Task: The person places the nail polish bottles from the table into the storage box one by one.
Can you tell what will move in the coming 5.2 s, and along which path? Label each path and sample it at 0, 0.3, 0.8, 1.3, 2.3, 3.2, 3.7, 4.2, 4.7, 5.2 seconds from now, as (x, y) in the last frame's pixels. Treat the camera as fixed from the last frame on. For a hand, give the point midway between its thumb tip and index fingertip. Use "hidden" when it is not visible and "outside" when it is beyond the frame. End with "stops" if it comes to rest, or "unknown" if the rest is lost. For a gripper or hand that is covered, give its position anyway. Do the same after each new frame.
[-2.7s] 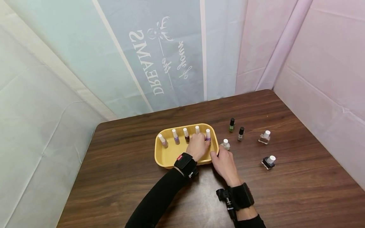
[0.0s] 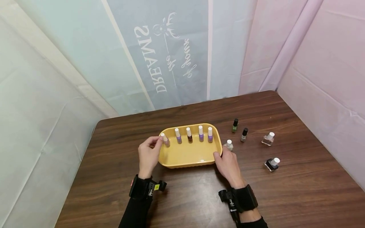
left hand: (164, 139) (156, 142) (161, 146) stops
right hand: (221, 152) (221, 153) (222, 147) (235, 144) (234, 144) (234, 144) (234, 144) (235, 144) (237, 145) (233, 142)

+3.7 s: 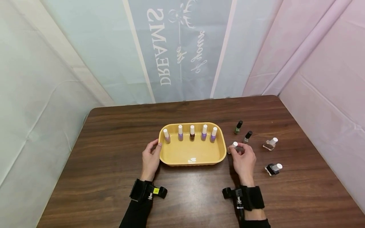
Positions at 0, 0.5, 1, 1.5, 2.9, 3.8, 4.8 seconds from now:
clear nail polish bottle with white cap: (233, 148) (233, 148) (236, 149) (234, 146) (194, 148) (176, 151) (167, 152)
right hand: (238, 146) (239, 147) (241, 148) (240, 145) (196, 148) (177, 150) (168, 150)

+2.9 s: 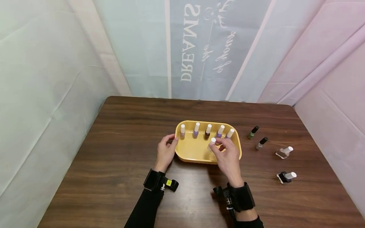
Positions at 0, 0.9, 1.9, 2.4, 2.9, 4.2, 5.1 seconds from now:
clear nail polish bottle with white cap: (212, 144) (192, 146) (183, 145) stops
right hand: (214, 144) (194, 144) (185, 144) (182, 144) (181, 144) (185, 145) (208, 135)

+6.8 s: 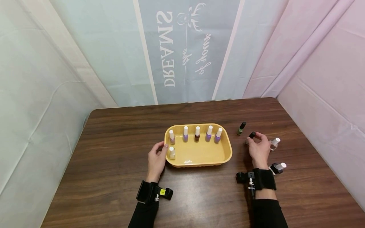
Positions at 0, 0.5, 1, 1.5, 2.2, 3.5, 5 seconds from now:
gray nail polish bottle with black cap: (250, 138) (250, 138) (250, 138) (250, 138) (250, 139) (244, 133) (227, 138)
right hand: (257, 136) (256, 136) (256, 136) (256, 136) (256, 136) (250, 132) (231, 135)

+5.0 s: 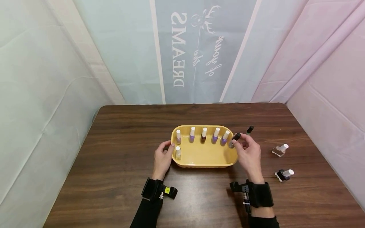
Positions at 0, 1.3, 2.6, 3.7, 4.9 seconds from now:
gray nail polish bottle with black cap: (234, 141) (209, 145) (194, 150) (189, 151) (189, 151)
right hand: (239, 139) (212, 144) (197, 149) (190, 149) (191, 151)

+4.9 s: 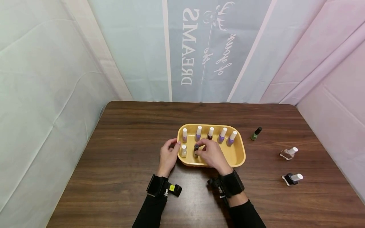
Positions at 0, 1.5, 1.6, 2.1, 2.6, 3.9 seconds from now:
right hand: (198, 151) (210, 148) (214, 146) (236, 144) (257, 139) (262, 132)

